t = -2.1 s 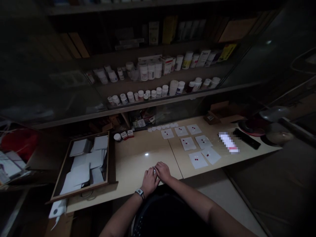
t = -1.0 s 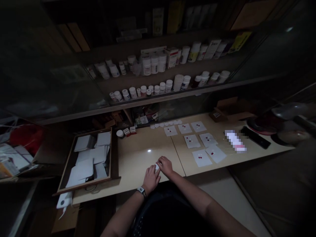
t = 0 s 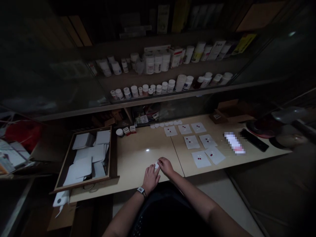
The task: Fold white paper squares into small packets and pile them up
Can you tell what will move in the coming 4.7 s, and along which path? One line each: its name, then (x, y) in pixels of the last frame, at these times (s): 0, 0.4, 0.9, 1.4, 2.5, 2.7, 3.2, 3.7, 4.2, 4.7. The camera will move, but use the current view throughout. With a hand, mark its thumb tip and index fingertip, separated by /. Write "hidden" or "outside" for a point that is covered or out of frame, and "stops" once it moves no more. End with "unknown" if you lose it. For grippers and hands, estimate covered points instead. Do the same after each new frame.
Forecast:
left hand: (159, 175)/(160, 167) (160, 175)/(160, 167) (160, 177)/(160, 168) (160, 178)/(160, 167) (158, 178)/(160, 168) (158, 178)/(160, 167) (154, 172)/(157, 165) (154, 168)/(154, 167) stops
right hand: (159, 162)/(158, 163) (160, 164)/(158, 165) (160, 167)/(157, 166) (160, 165)/(158, 165) (162, 169)/(157, 165) (162, 169)/(157, 164) (160, 167)/(158, 166) (157, 167)/(156, 164) (159, 165)/(157, 163) (159, 165)/(159, 165)

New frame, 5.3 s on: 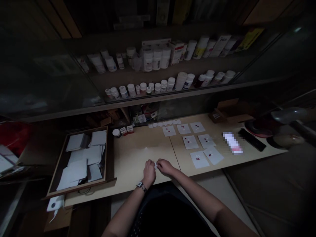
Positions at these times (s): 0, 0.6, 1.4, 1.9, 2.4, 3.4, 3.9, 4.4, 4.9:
left hand: (153, 167)/(156, 166) (155, 169)/(157, 169) (155, 168)/(157, 168) (155, 166)/(156, 166) (154, 165)/(155, 161) (153, 176)/(156, 167) (155, 178)/(156, 168) (154, 178)/(155, 168) (145, 169)/(148, 167)
right hand: (157, 166)/(156, 167) (160, 168)/(158, 169) (158, 169)/(156, 168) (158, 165)/(156, 164) (159, 163)/(155, 162) (158, 173)/(155, 163) (154, 174)/(153, 162) (154, 172)/(154, 160) (154, 168)/(151, 162)

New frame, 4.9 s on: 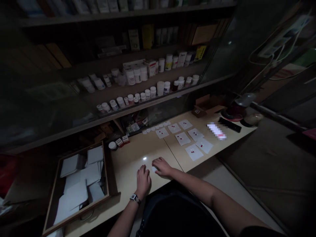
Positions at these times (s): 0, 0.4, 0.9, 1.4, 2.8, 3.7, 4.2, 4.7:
folded white paper packet: (154, 169) (157, 164) (172, 121) stops
white paper square with pills: (162, 133) (162, 133) (162, 133) (162, 133) (149, 165) (148, 169) (148, 172) (150, 169)
left hand: (147, 175)/(150, 172) (150, 168)/(152, 165) (153, 163)/(153, 161) (154, 162)/(155, 160) (148, 180)/(151, 171) (150, 181)/(152, 174) stops
right hand: (156, 172)/(152, 166) (158, 163)/(157, 162) (173, 122)/(173, 122) (182, 126)/(179, 125) (157, 173)/(154, 167) (152, 166)/(150, 167) (150, 173)/(148, 171) (154, 169)/(150, 168)

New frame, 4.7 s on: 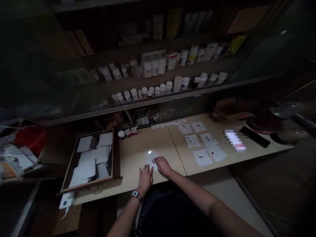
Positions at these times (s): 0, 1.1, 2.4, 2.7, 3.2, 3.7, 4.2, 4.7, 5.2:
left hand: (151, 175)/(154, 168) (152, 165)/(153, 165) (153, 166)/(153, 160) (153, 164)/(153, 160) (155, 170)/(156, 160) (157, 169)/(156, 160) (154, 167)/(157, 161) (157, 170)/(158, 170) (157, 170)/(158, 170)
right hand: (157, 164)/(153, 162) (158, 164)/(156, 164) (157, 157)/(156, 157) (157, 163)/(154, 160) (157, 170)/(154, 161) (161, 168)/(158, 161) (162, 166)/(157, 162) stops

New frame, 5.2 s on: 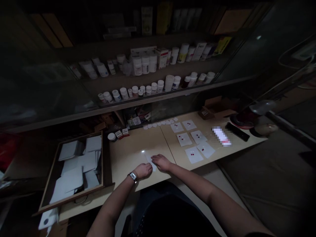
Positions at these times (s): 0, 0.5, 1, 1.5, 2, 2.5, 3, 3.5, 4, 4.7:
left hand: (151, 171)/(152, 172) (151, 170)/(151, 172) (151, 170)/(151, 170) (151, 170)/(152, 170) (151, 169)/(153, 167) (150, 168)/(153, 167) (149, 162)/(149, 162) (148, 163)/(149, 159) (150, 165)/(152, 161) (146, 160)/(146, 155)
right hand: (156, 165)/(152, 164) (156, 165)/(152, 164) (156, 165)/(151, 163) (156, 165)/(151, 163) (155, 166)/(152, 164) (154, 166)/(152, 165) (152, 161)/(152, 162) (151, 160)/(152, 161) (153, 162)/(151, 161) (154, 165)/(149, 159)

